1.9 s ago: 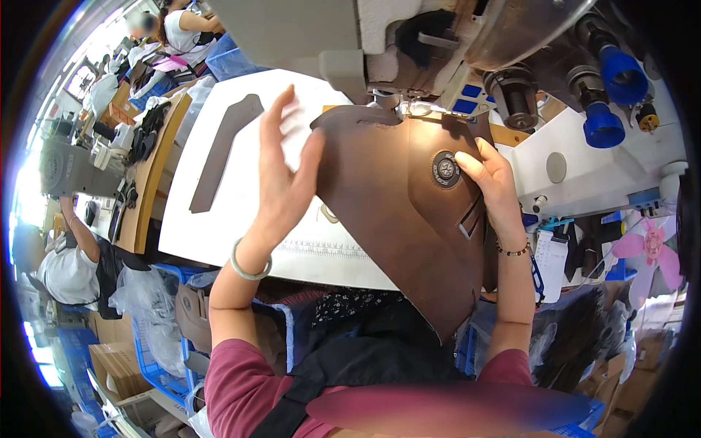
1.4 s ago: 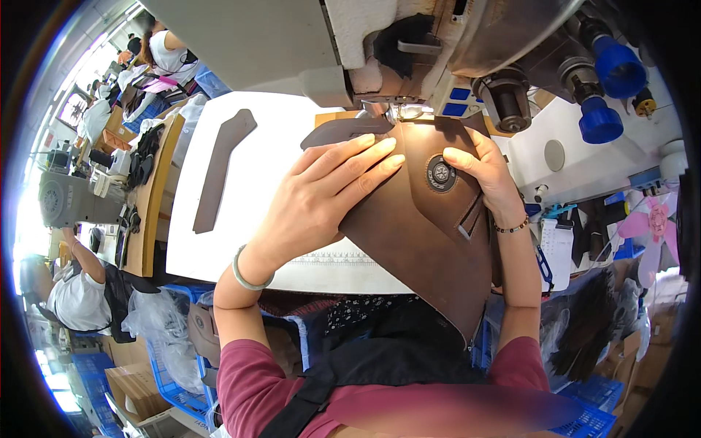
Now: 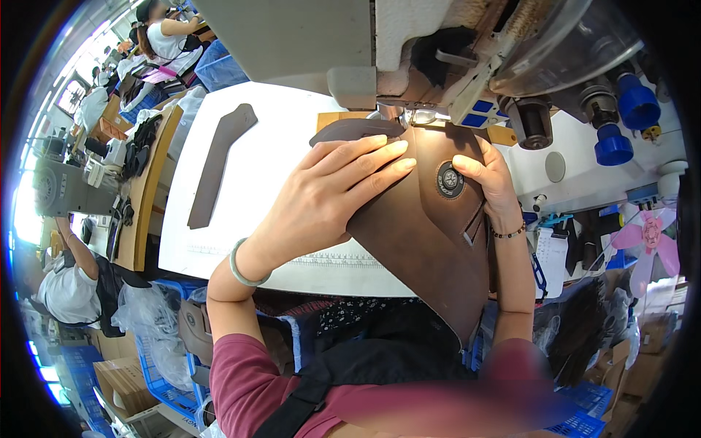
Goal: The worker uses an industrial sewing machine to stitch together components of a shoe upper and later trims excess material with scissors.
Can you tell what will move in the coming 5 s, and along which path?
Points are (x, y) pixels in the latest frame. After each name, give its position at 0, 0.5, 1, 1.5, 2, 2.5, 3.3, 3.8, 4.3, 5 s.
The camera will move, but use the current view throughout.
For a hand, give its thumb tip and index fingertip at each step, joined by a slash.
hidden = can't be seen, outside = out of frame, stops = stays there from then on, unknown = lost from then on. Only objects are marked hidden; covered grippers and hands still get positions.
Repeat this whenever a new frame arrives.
brown leather shoe upper: (422, 214) (422, 213) (421, 213) (414, 214) (414, 216) (417, 218) (426, 214) (429, 199) (428, 185) (432, 192)
left hand: (364, 203)/(405, 164) (365, 203)/(401, 164) (360, 195)/(401, 157) (370, 210)/(402, 175) (377, 214)/(394, 191) (389, 202)/(400, 191) (393, 204)/(404, 189) (392, 189)/(402, 174) (388, 174)/(403, 156) (387, 191)/(411, 173)

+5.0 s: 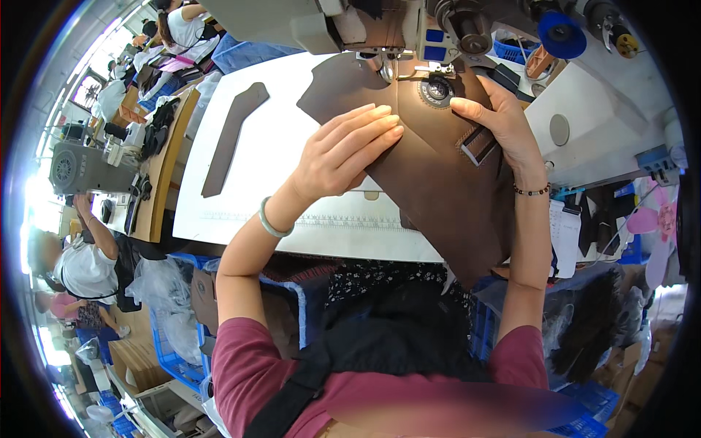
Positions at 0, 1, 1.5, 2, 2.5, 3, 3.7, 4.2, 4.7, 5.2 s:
brown leather shoe upper: (425, 148) (429, 143) (430, 141) (430, 139) (427, 146) (420, 148) (412, 155) (413, 151) (416, 155) (413, 148)
left hand: (379, 145)/(399, 125) (394, 144)/(402, 126) (391, 132)/(405, 107) (391, 134)/(405, 106) (377, 149)/(401, 104) (385, 145)/(398, 103) (373, 124)/(375, 98) (381, 148)/(398, 130) (388, 144)/(395, 137) (380, 143)/(389, 132)
right hand: (455, 100)/(450, 88) (457, 103)/(453, 83) (458, 84)/(453, 81) (460, 82)/(454, 75) (459, 87)/(458, 73) (459, 95)/(461, 72) (453, 129)/(440, 119) (459, 123)/(445, 120) (460, 126)/(450, 115) (458, 121)/(447, 117)

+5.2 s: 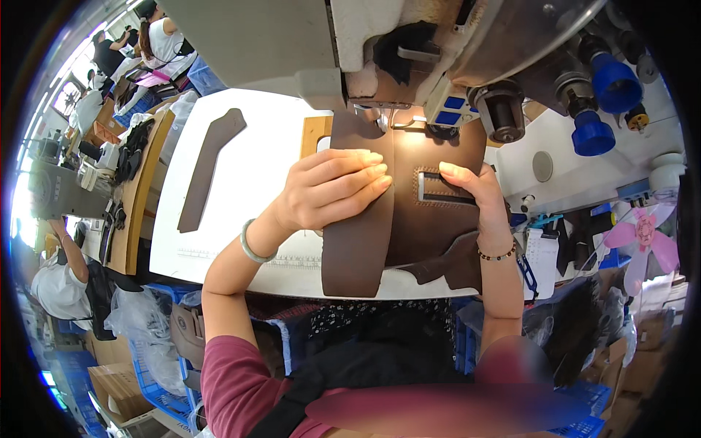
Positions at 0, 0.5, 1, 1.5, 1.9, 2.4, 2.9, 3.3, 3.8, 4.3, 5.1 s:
brown leather shoe upper: (403, 195) (400, 190) (401, 187) (398, 194) (400, 195) (402, 181) (404, 183) (406, 186) (408, 187) (411, 183) (407, 193)
left hand: (370, 189)/(381, 180) (366, 179)/(380, 166) (369, 179)/(379, 150) (351, 202)/(383, 166) (349, 200)/(375, 169) (352, 184)/(372, 151) (350, 173)/(376, 148) (355, 182)/(377, 161) (352, 187)/(373, 164) (351, 168)/(375, 151) (368, 189)/(380, 175)
right hand: (448, 165)/(436, 160) (447, 155)/(437, 147) (453, 186)/(438, 168) (448, 182)/(435, 173) (446, 184)/(434, 173) (449, 164)/(436, 153) (447, 151)/(434, 143) (443, 166)/(438, 148) (444, 168)/(437, 153) (464, 161)/(448, 144) (429, 202)/(423, 182)

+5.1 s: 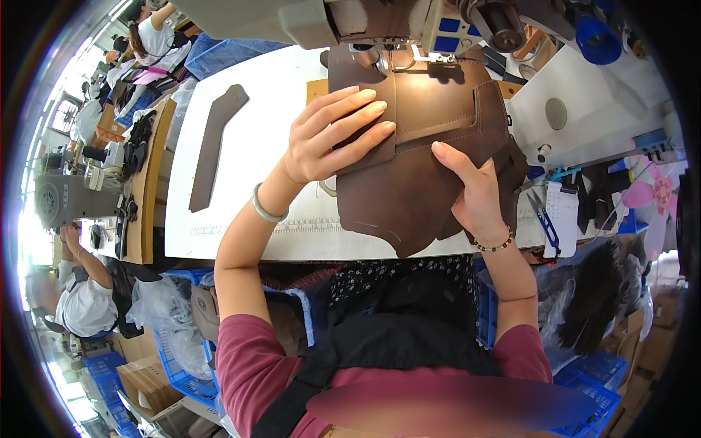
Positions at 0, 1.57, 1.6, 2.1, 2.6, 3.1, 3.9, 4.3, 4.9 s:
brown leather shoe upper: (416, 140) (412, 120) (411, 121) (412, 122) (413, 120) (414, 121) (405, 121) (409, 125) (407, 119)
left hand: (375, 140)/(386, 124) (373, 121)/(388, 100) (372, 122)/(389, 102) (371, 123)/(391, 109) (373, 126)/(388, 105) (381, 128)/(387, 108) (377, 127)/(387, 106) (371, 133)/(383, 112) (375, 127)/(381, 101)
right hand: (440, 148)/(432, 129) (430, 138)/(419, 126) (430, 139)/(419, 126) (430, 137)/(419, 129) (433, 134)/(422, 127) (475, 140)/(481, 125) (438, 142)/(427, 105) (437, 142)/(422, 119) (443, 129)/(424, 105)

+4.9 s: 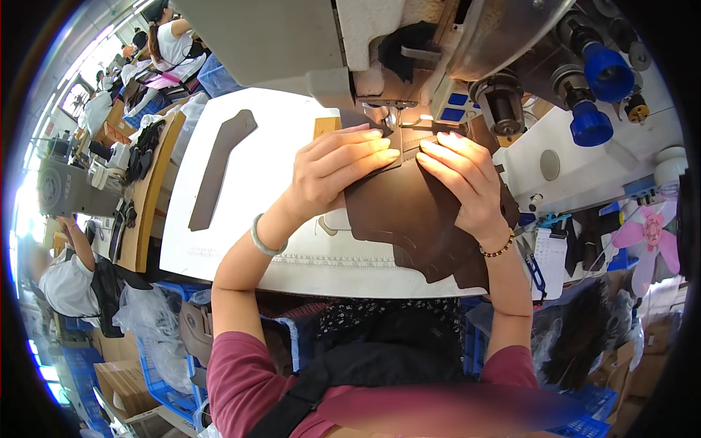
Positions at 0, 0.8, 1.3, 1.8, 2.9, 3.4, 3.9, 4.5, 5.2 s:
brown leather shoe upper: (409, 170) (411, 167) (409, 164) (412, 168) (405, 164) (402, 162) (399, 161) (398, 155) (401, 154)
metal swing-out sewing guide: (434, 118) (441, 117) (442, 116) (452, 123) hidden hidden hidden hidden hidden
left hand: (379, 175)/(386, 151) (374, 168)/(392, 149) (377, 167)/(390, 144) (377, 165)/(390, 143) (380, 176)/(386, 146) (381, 174)/(386, 142) (377, 167)/(389, 138) (374, 163)/(374, 131) (368, 155)/(370, 125)
right hand: (441, 181)/(425, 157) (465, 98)/(462, 130) (468, 103)/(458, 137) (474, 92)/(472, 131) (429, 174)/(421, 140) (428, 168)/(419, 133) (429, 162)/(420, 129) (427, 158)/(421, 131) (432, 152)/(424, 123)

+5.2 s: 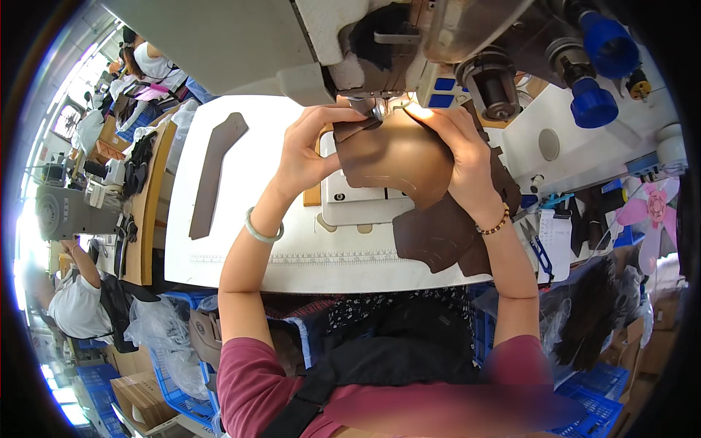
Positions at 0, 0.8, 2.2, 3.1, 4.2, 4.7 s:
brown leather shoe upper: (394, 145) (386, 132) (385, 134) (384, 136) (379, 134) (382, 129)
left hand: (360, 147)/(360, 118) (364, 154)/(386, 130) (362, 153)/(386, 132) (359, 153)/(378, 135) stops
right hand: (426, 139)/(416, 110) (672, 158)/(669, 154) (678, 176)/(668, 174) (452, 100)/(441, 116) (428, 160)/(422, 151) (424, 157)/(419, 152)

